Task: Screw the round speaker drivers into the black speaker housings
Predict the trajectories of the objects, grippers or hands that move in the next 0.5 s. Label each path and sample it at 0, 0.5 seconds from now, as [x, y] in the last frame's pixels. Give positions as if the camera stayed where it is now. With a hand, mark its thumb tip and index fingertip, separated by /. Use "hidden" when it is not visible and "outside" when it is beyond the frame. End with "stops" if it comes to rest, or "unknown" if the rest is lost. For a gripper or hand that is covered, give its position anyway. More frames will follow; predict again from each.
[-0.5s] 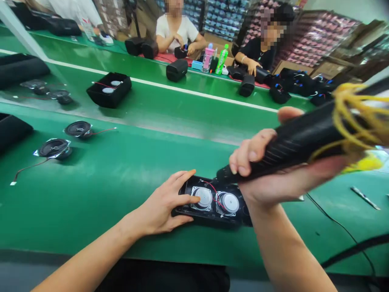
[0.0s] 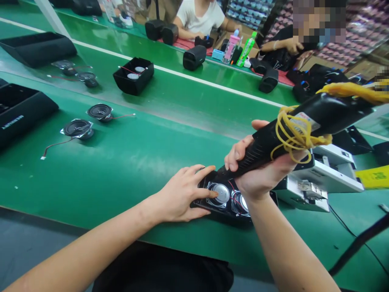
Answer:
black electric screwdriver: [286, 134] [274, 136]
right hand: [316, 146]/[254, 125] [299, 144]/[246, 127]

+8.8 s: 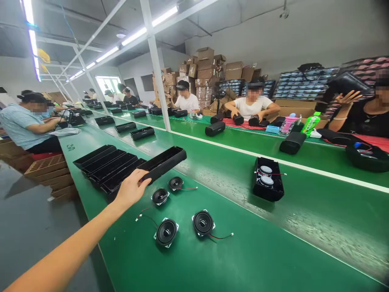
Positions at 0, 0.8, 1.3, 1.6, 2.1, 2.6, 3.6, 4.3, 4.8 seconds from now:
empty black speaker housing: [159, 165] [167, 185] stops

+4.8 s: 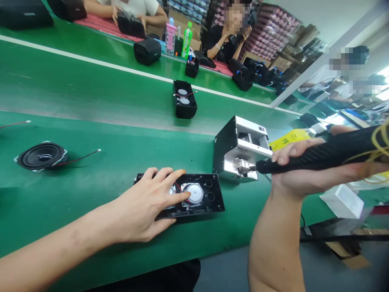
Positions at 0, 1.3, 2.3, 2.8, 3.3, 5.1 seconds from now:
black electric screwdriver: [328, 154] [243, 226] [222, 225] [228, 223] [357, 173] [339, 169]
left hand: [172, 214]/[190, 195] [175, 218]/[191, 193] [174, 217]/[189, 196] [174, 218]/[189, 196] [151, 214]/[164, 191] [150, 209]/[164, 196]
right hand: [370, 174]/[333, 128] [271, 262]/[236, 225] [280, 283]/[214, 198] [240, 238]/[211, 196] outside/[373, 148] outside/[333, 139]

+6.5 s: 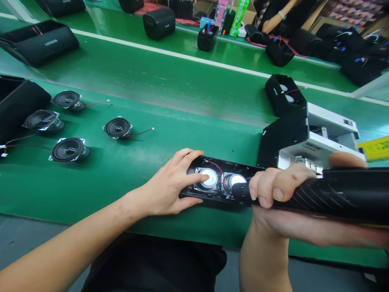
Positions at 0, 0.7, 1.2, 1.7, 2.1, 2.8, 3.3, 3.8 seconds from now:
black electric screwdriver: [328, 195] [326, 191] [340, 209] outside outside outside hidden [326, 186]
left hand: [199, 196]/[207, 180] [201, 199]/[207, 180] [201, 199]/[208, 181] [192, 189]/[201, 177] [193, 189]/[202, 177] [192, 189]/[201, 177] [192, 193]/[203, 177] [197, 201]/[204, 179]

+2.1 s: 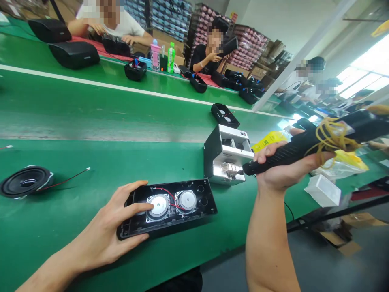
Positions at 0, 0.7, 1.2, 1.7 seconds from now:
black electric screwdriver: [304, 146] [303, 145] [304, 170] [178, 207]
left hand: [143, 225]/[150, 209] [142, 226]/[150, 208] [143, 230]/[152, 207] [147, 237]/[152, 210]
right hand: [348, 151]/[288, 133] [338, 152]/[278, 139] [383, 170]/[309, 129] [205, 217]/[182, 161]

